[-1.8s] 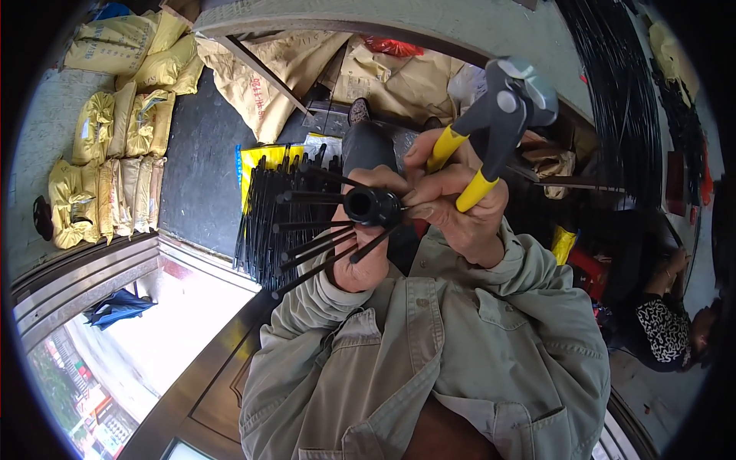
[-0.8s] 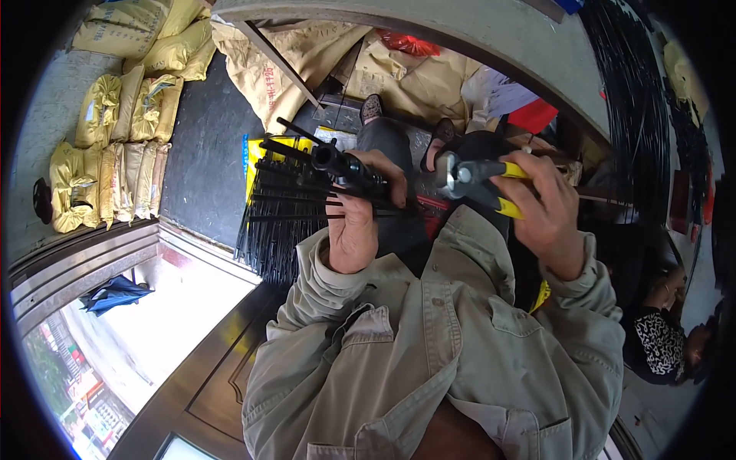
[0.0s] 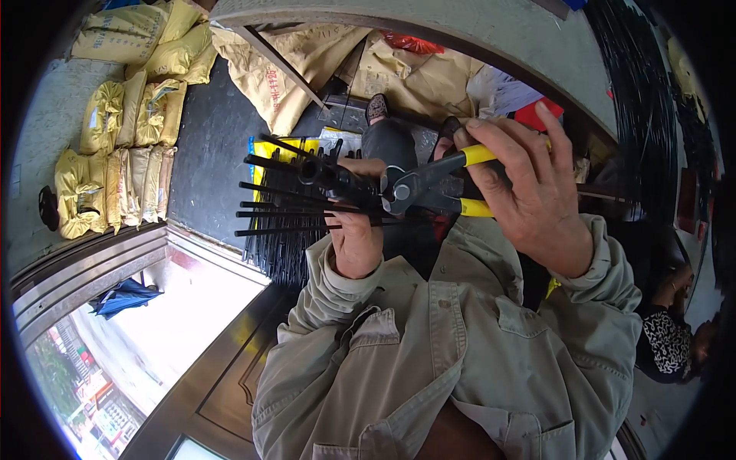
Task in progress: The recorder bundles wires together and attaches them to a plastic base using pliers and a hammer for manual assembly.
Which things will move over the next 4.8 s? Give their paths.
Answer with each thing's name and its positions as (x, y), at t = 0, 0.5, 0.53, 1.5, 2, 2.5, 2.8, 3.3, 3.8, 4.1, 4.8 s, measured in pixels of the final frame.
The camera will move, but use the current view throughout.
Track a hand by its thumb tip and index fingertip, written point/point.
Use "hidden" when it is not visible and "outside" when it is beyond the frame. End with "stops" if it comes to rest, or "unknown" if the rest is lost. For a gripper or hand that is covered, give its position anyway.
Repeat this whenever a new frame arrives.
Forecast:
yellow-handled end-cutting pliers: (455, 183) (457, 194) (458, 194) (480, 193) (487, 211) (521, 189) (570, 6) outside outside (511, 122) (554, 206)
bundle of black umbrella ribs with plastic hub: (343, 192) (357, 187) (359, 187) (385, 189) (408, 190) (369, 152) (344, 142) (326, 132) (334, 134) (398, 169) (443, 222)
left hand: (295, 209)/(360, 163) (350, 200)/(376, 165) (353, 198)/(380, 165) (383, 212)/(411, 170) (393, 219)/(415, 156) (347, 176)/(400, 150) (340, 147)/(384, 136) (300, 136)/(349, 120) (313, 129)/(366, 107) (393, 183)/(434, 128) (445, 257)/(461, 189)
right hand: (491, 172)/(480, 150) (477, 190)/(470, 169) (481, 191)/(474, 169) (509, 192)/(489, 172) (511, 230)/(487, 208) (510, 236)/(482, 218) (544, 12)/(542, 4) outside outside (444, 142)/(451, 130) (474, 242)/(478, 222)

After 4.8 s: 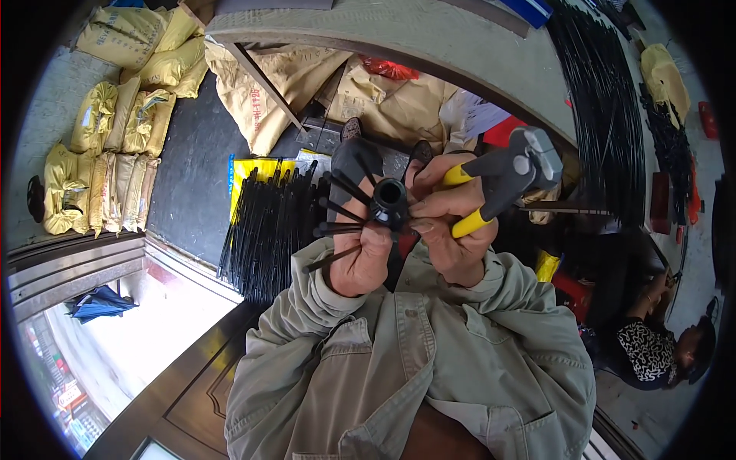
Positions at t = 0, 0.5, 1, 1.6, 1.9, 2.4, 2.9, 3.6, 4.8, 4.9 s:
yellow-handled end-cutting pliers: (488, 187) (472, 189) (408, 184) (384, 187) (373, 177) (364, 181) (371, 182) (418, 196) (461, 198) (458, 201)
bundle of black umbrella ribs with plastic hub: (383, 207) (361, 208) (307, 188) (292, 194) (287, 191) (284, 195) (290, 200) (299, 208) (333, 203) (332, 211)
left hand: (381, 233)/(403, 182) (366, 237)/(392, 193) (303, 204)/(352, 185) (278, 208)/(330, 179) (276, 210)/(324, 177) (276, 211)/(317, 180) (291, 214)/(324, 185) (293, 228)/(337, 181) (304, 230)/(378, 198) (331, 239)/(381, 204)
right hand: (411, 224)/(416, 207) (393, 219)/(399, 207) (389, 194)/(389, 178) (413, 183)/(408, 169) (407, 165)/(398, 146) (404, 168)/(396, 148) (422, 174)/(414, 150) (443, 206)/(431, 193) (490, 212)/(479, 201) (490, 216)/(477, 203)

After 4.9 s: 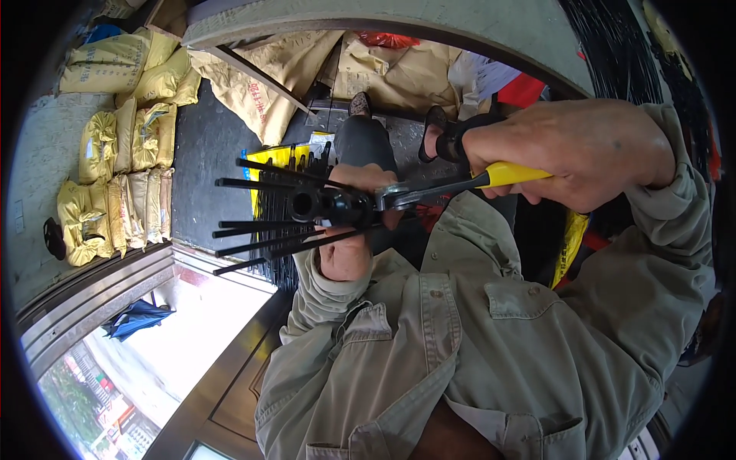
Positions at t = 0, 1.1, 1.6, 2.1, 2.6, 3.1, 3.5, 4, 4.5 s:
yellow-handled end-cutting pliers: (475, 181) (495, 13) stops
bundle of black umbrella ribs with plastic hub: (336, 209) (244, 193) (419, 157) (520, 140) (446, 119) (401, 120) (352, 93) (345, 74) (498, 69)
small black plastic notched cap: hidden hidden hidden hidden hidden hidden hidden outside (511, 34)
left hand: (336, 245)/(391, 191) (172, 220)/(199, 162) (269, 125)/(295, 107) (441, 138)/(429, 104) (452, 141)/(439, 111) (414, 129)/(399, 97) (356, 116)/(362, 95) (362, 80)/(357, 61) (513, 81)/(498, 42)
right hand: (513, 192)/(497, 179) (506, 26)/(508, 9) (554, 155)/(539, 104) (564, 170)/(506, 125) (466, 157)/(443, 121) (411, 150)/(422, 134) (373, 68)/(371, 65) outside (532, 44)/(521, 27)

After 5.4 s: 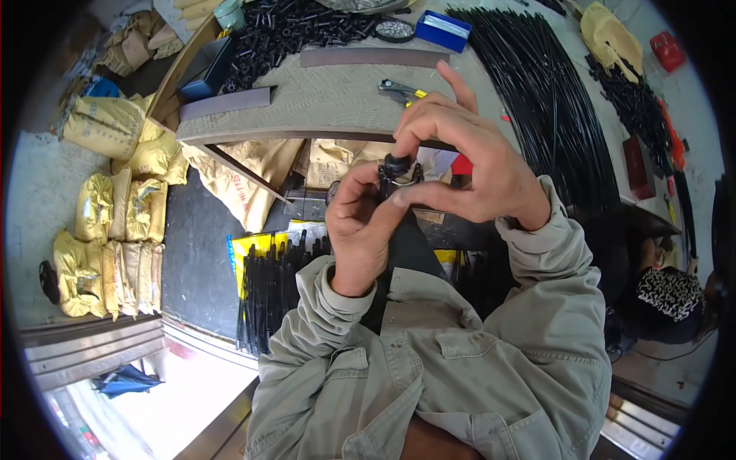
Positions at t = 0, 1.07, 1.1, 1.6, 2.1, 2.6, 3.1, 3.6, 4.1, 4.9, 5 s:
yellow-handled end-cutting pliers: (409, 95) (409, 95) (409, 95) (409, 95) (409, 95) (409, 95) (409, 95) (416, 103) (422, 174) (399, 246) (400, 249)
bundle of black umbrella ribs with plastic hub: (397, 187) (369, 220) (368, 223) (342, 266) (339, 264) (332, 248) (337, 267) (338, 254) (322, 256) (329, 254) (329, 258)
small black plastic notched cap: (398, 166) (359, 198) (360, 200) (339, 256) (333, 259) (321, 242) (327, 269) (329, 250) (316, 251) (323, 251) (323, 256)
left hand: (403, 195)/(388, 167) (354, 216)/(347, 185) (351, 219)/(345, 188) (326, 269)/(337, 242) (322, 276)/(328, 253) (330, 253)/(316, 225) (348, 279)/(329, 246) (342, 269)/(359, 238) (312, 265)/(342, 252) (324, 264)/(336, 238) (326, 262)/(338, 231)
right hand: (410, 186)/(414, 160) (374, 232)/(370, 201) (370, 235)/(369, 206) (352, 277)/(358, 252) (341, 276)/(349, 251) (340, 254)/(338, 227) (357, 264)/(347, 251) (429, 125)/(436, 115) (423, 200)/(411, 196) (409, 225)/(411, 219) (412, 239)/(413, 228)

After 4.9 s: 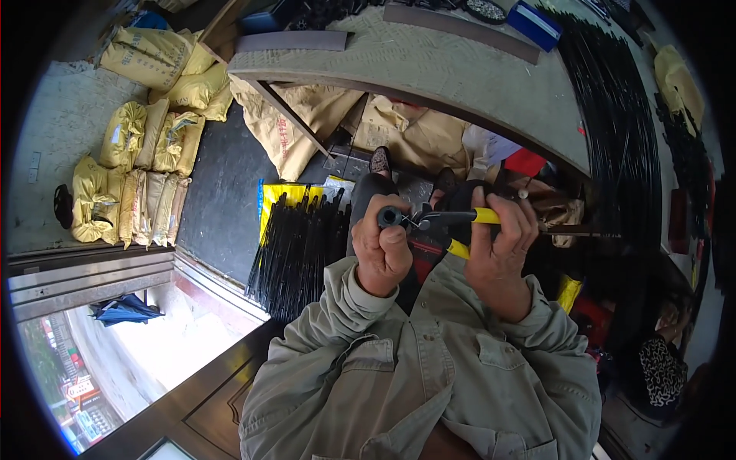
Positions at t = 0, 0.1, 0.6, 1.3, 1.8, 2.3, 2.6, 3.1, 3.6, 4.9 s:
yellow-handled end-cutting pliers: (462, 230) (463, 233) (484, 255) (479, 267) (466, 236) (484, 104) outside outside (489, 157) (474, 225)
bundle of black umbrella ribs with plastic hub: (394, 222) (394, 227) (408, 257) (411, 260) (409, 242) (385, 212) (398, 203) (379, 183) (420, 214) (388, 238)
small black plastic notched cap: (389, 217) (389, 223) (402, 255) (407, 256) (404, 238) (381, 207) (395, 201) (376, 181) (418, 209) (381, 224)
left hand: (393, 233)/(401, 205) (398, 232)/(406, 199) (435, 294)/(445, 227) (434, 300)/(450, 242) (415, 254)/(422, 211) (372, 213)/(402, 183) (391, 200)/(417, 181) (366, 178)/(399, 169) (413, 211)/(439, 184) (363, 236)/(408, 215)
right hand: (478, 211)/(484, 205) (477, 226)/(483, 215) (493, 281)/(494, 231) (513, 301)/(494, 253) (476, 244)/(473, 222) (469, 135)/(466, 132) (490, 16)/(502, 13) (486, 6)/(494, 4) (447, 186)/(453, 174) (445, 229)/(445, 218)

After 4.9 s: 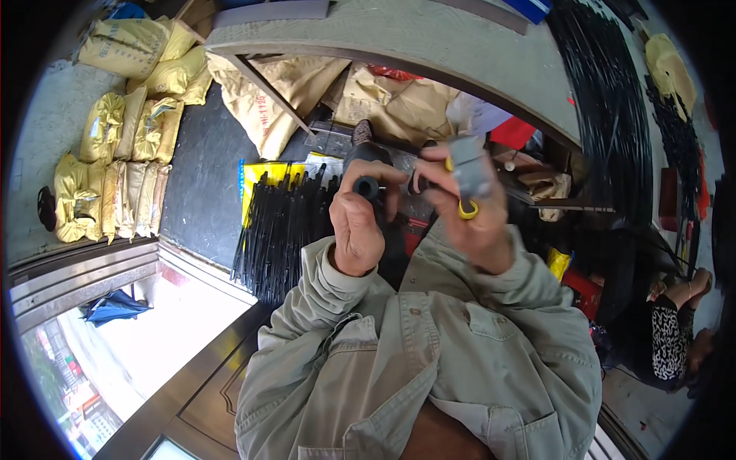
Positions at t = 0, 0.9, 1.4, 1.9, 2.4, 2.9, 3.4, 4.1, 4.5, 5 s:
yellow-handled end-cutting pliers: (467, 186) (461, 188) (473, 218) (458, 184) (538, 62) (527, 56) stops
bundle of black umbrella ribs with plastic hub: (374, 202) (376, 207) (375, 209) (359, 195) (188, 224) (310, 213) hidden hidden hidden hidden
small black plastic notched cap: (366, 187) (368, 199) (368, 202) (355, 190) (169, 214) hidden hidden hidden hidden hidden
handful of loose black umbrella ribs: hidden hidden hidden hidden hidden (607, 114) (603, 93) (587, 106) (617, 104) (693, 107)
left hand: (346, 200)/(394, 179) (355, 211)/(391, 170) (346, 205)/(400, 186) (319, 196)/(351, 171) (171, 228)/(162, 204) (314, 183)/(297, 164) (454, 155)/(468, 134) (565, 96)/(570, 85) (577, 98)/(583, 72) (582, 137)/(591, 111)
right hand: (435, 191)/(434, 180) (497, 184)/(491, 162) (489, 232)/(470, 218) (481, 191)/(469, 177) (552, 68)/(555, 51) (575, 93)/(590, 98) (596, 81)/(604, 90) (565, 77)/(570, 90) (596, 73)/(593, 82) unknown

